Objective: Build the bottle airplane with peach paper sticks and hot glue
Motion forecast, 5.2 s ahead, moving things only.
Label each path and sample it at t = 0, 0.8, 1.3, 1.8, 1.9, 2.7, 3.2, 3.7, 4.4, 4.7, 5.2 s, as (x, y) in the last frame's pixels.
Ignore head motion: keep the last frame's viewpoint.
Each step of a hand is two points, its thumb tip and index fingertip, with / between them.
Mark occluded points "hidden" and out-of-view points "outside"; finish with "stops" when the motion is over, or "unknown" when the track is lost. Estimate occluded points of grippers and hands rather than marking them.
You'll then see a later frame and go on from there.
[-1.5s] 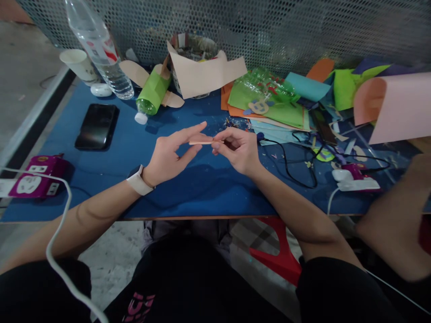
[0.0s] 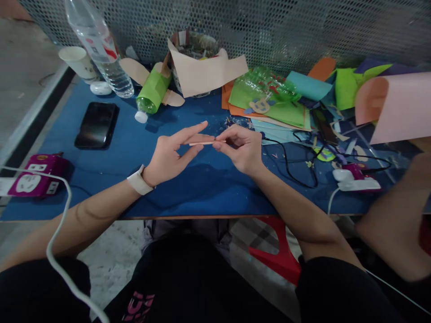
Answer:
peach rolled paper stick: (206, 144) (207, 144) (208, 144) (208, 144) (208, 144) (210, 147) (208, 144) (208, 144) (192, 140) stops
left hand: (202, 147)/(212, 122) (202, 148)/(212, 128) (204, 147)/(211, 122) (203, 148)/(207, 125) (203, 149)/(208, 126) (203, 148)/(205, 127) (204, 147)/(200, 118) (203, 145)/(197, 113) (185, 142)/(196, 127) (200, 147)/(203, 133) (204, 140)/(207, 124)
right hand: (209, 148)/(215, 143) (211, 147)/(217, 144) (211, 148)/(217, 145) (211, 149)/(218, 146) (209, 151)/(217, 147) (208, 153)/(220, 150) (212, 149)/(226, 146) (213, 146)/(230, 140) (215, 134)/(214, 136) (215, 135)/(215, 138) (218, 138)/(214, 138)

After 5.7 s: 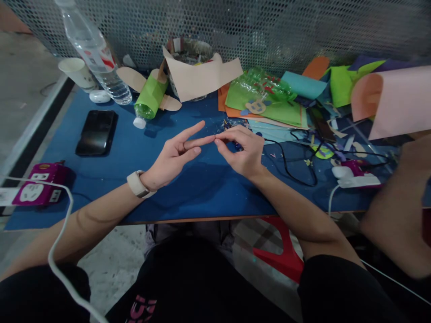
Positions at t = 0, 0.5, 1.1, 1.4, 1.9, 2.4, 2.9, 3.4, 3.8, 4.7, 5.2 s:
peach rolled paper stick: (187, 143) (187, 143) (187, 143) (187, 143) (187, 143) (187, 143) (187, 143) (187, 143) (187, 143) (193, 138) (196, 135)
green bottle airplane with peach wings: (151, 96) (151, 96) (151, 96) (151, 96) (151, 96) (151, 96) (151, 96) (151, 96) (153, 93) (123, 64) (155, 93)
left hand: (206, 150)/(207, 125) (212, 166)/(213, 126) (199, 147)/(202, 130) (193, 143)/(201, 127) (184, 138)/(193, 127) (163, 254)/(174, 259) (138, 242)/(148, 240) (229, 195)/(227, 195) (156, 119)/(147, 88) (150, 126)/(171, 110) (165, 110)/(165, 112)
right hand: (217, 139)/(213, 141) (221, 140)/(219, 145) (207, 143)/(201, 148) (209, 148)/(197, 145) (208, 150)/(197, 142) (212, 137)/(212, 138) (216, 145)/(215, 148) (215, 137)/(216, 138) (203, 161)/(208, 162) (191, 146)/(190, 147) (198, 137)/(197, 138)

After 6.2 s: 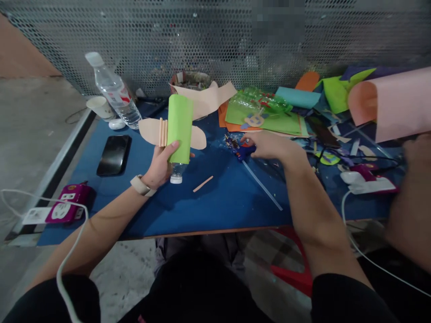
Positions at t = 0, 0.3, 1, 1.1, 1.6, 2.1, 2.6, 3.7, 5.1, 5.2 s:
green bottle airplane with peach wings: (179, 132) (184, 132) (189, 134) (189, 133) (188, 134) (193, 137) (198, 136) (197, 128) stops
blue hot glue gun: (242, 149) (241, 149) (244, 126) (239, 132) (217, 145) (207, 148) (206, 149) (208, 150) (208, 144) (209, 144)
left hand: (180, 139)/(182, 135) (173, 131)/(180, 131) (184, 140)/(184, 142) (186, 142)/(184, 145) (183, 140)/(190, 139) (188, 146)/(192, 141) (190, 147)/(197, 144) (188, 150)/(187, 129) stops
right hand: (256, 155)/(242, 144) (248, 155)/(244, 149) (223, 138)/(224, 142) (218, 145)/(222, 146) (216, 161)/(212, 151) (206, 160)/(210, 163) (208, 154)/(213, 163) (207, 158)/(217, 160) (211, 148)/(220, 157) (212, 148)/(222, 158)

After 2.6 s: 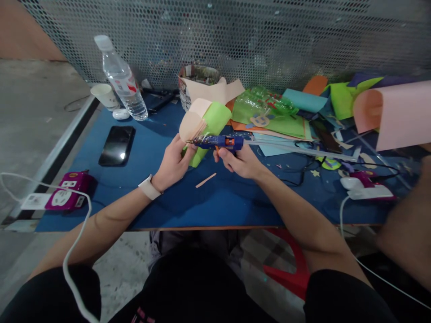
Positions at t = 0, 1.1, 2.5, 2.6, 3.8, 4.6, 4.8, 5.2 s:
green bottle airplane with peach wings: (207, 130) (206, 122) (203, 122) (204, 122) (199, 121) (195, 116) (198, 118) (201, 121)
blue hot glue gun: (219, 143) (224, 143) (229, 135) (230, 135) hidden (255, 147) (257, 153) (257, 153)
left hand: (197, 141)/(204, 139) (195, 144)/(194, 123) (195, 143)/(193, 122) (194, 143)/(193, 122) (192, 143)/(192, 121) (186, 139)/(184, 117) (188, 140)/(188, 122) (192, 142)/(190, 124)
right hand: (217, 149)/(219, 159) (216, 153)/(223, 157) (220, 144)/(226, 154) (221, 143)/(228, 155) (233, 128)/(232, 142) (253, 153)/(250, 147) (255, 152)/(247, 141) (211, 177)/(208, 177)

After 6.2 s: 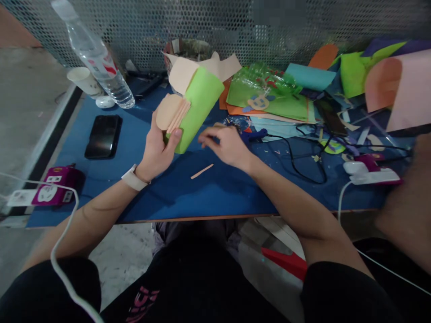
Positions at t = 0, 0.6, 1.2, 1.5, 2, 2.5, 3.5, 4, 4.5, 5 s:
left hand: (183, 136)/(179, 108) (181, 131)/(168, 94) (181, 131)/(173, 101) (183, 134)/(175, 102) (182, 134)/(173, 100) (181, 135)/(173, 100) (180, 134)/(172, 99) (182, 136)/(174, 99) (181, 134)/(173, 99) (178, 130)/(173, 104)
right hand: (197, 138)/(197, 146) (265, 89)/(265, 97) (233, 112)/(232, 114) (229, 115)/(231, 115) (222, 110)/(224, 110) (242, 110)/(237, 112) (238, 106)/(240, 111) (232, 102)/(234, 104) (230, 105)/(236, 107) (213, 143)/(213, 144)

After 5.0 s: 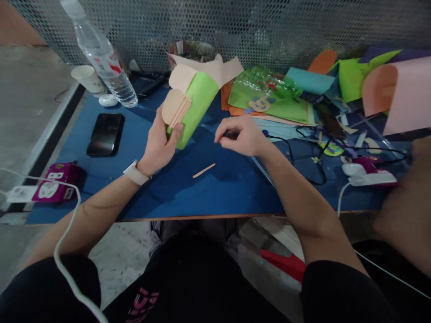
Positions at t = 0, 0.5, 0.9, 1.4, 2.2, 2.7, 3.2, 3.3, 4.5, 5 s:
peach rolled paper stick: (204, 170) (205, 171) (199, 153) (201, 132) (200, 132) (201, 130) (202, 131) (204, 134) hidden hidden
green bottle airplane with peach wings: (194, 108) (194, 109) (199, 112) (206, 115) (207, 118) (207, 118) (206, 120) (206, 121) (204, 128) (204, 128)
left hand: (181, 129)/(177, 103) (183, 131)/(186, 109) (186, 136)/(186, 112) (193, 139)/(200, 117) (194, 142)/(205, 122) (195, 142)/(203, 122) (192, 141)/(203, 122) (193, 140)/(202, 119) (189, 140)/(200, 117) (188, 140)/(201, 119)
right hand: (216, 142)/(215, 144) (208, 171)/(207, 173) (199, 152)/(199, 155) (201, 135)/(204, 127) (201, 130)/(205, 116) (201, 133)/(209, 119) (206, 134)/(204, 130) (204, 136)/(205, 133) (203, 141)/(198, 143) (204, 140)/(196, 142)

